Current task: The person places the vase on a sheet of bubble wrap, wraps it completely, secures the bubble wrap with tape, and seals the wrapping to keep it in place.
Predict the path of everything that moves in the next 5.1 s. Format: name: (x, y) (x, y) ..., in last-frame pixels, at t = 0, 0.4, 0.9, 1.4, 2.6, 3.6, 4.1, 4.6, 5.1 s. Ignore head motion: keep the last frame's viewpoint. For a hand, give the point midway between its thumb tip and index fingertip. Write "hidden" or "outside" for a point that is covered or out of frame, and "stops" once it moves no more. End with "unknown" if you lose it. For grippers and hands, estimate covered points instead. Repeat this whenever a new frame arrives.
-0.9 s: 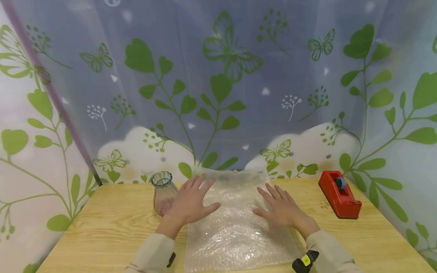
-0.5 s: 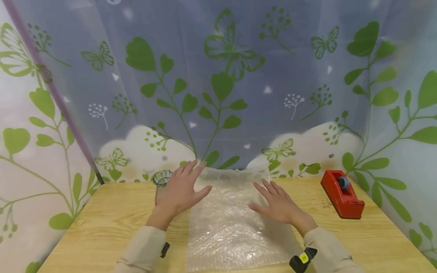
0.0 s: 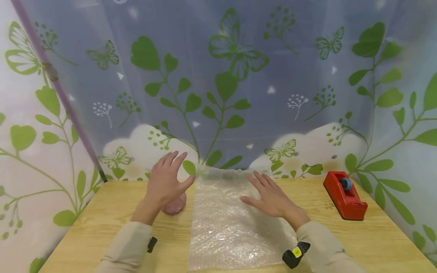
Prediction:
pink and blue glass vase: (174, 199) (174, 199) (174, 199) (174, 199) (170, 192) (175, 194) (171, 188) (177, 184) (192, 185)
left hand: (191, 164) (175, 164) (161, 176) (164, 190) (173, 197) (175, 197) (174, 192) (178, 190) (192, 190)

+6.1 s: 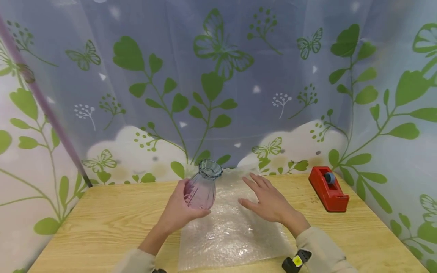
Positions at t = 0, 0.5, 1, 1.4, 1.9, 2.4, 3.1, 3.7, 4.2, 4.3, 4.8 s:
pink and blue glass vase: (202, 187) (213, 190) (219, 198) (222, 201) (225, 204) (228, 206) (230, 207) (230, 207) (231, 207) stops
left hand: (203, 192) (207, 193) (208, 198) (209, 199) (212, 200) (215, 202) (219, 200) (213, 201) (216, 204) stops
right hand: (241, 185) (246, 186) (249, 192) (249, 196) (244, 199) (239, 201) (248, 206) (248, 206) (242, 204) (241, 204) (230, 203)

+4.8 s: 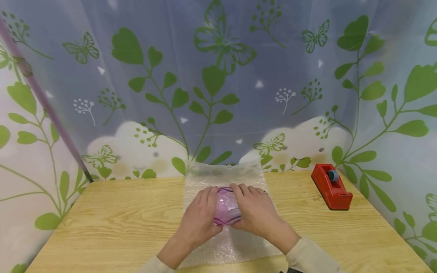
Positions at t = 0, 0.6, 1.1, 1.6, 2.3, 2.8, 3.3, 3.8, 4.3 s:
pink and blue glass vase: (235, 206) (237, 206) (238, 216) (239, 230) stops
left hand: (220, 202) (219, 201) (226, 213) (227, 226) (227, 231) (228, 228) (229, 230) (223, 231) (224, 228)
right hand: (231, 201) (229, 202) (230, 212) (232, 225) (233, 230) stops

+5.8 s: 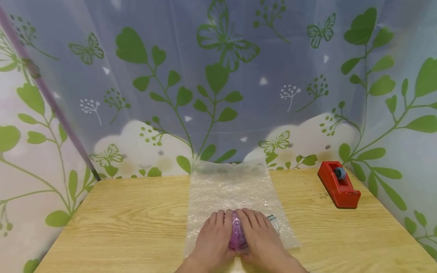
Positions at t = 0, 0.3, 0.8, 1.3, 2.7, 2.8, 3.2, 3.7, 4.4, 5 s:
left hand: (233, 226) (234, 224) (230, 223) (229, 222) (229, 222) (229, 223) (231, 229) (232, 234) stops
right hand: (237, 226) (235, 225) (234, 223) (234, 223) (235, 220) (235, 221) (235, 226) (236, 233) stops

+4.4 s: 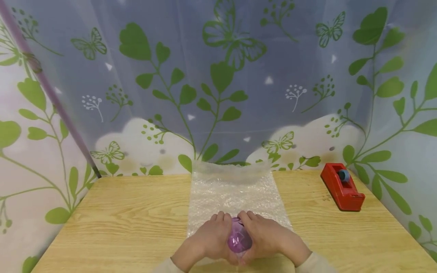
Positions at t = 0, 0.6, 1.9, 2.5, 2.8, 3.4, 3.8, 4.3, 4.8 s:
left hand: (234, 239) (235, 237) (233, 233) (235, 230) (235, 226) (235, 217) (231, 220) (232, 227) (230, 229)
right hand: (238, 238) (238, 235) (238, 231) (238, 228) (238, 224) (240, 229) (238, 228) stops

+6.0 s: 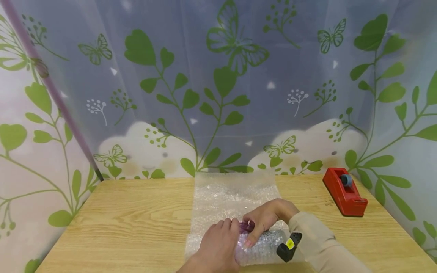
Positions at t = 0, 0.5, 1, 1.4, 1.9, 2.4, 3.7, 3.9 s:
right hand: (244, 233) (243, 234) (243, 231) (241, 220) (241, 228) (238, 242) (243, 233) (242, 235)

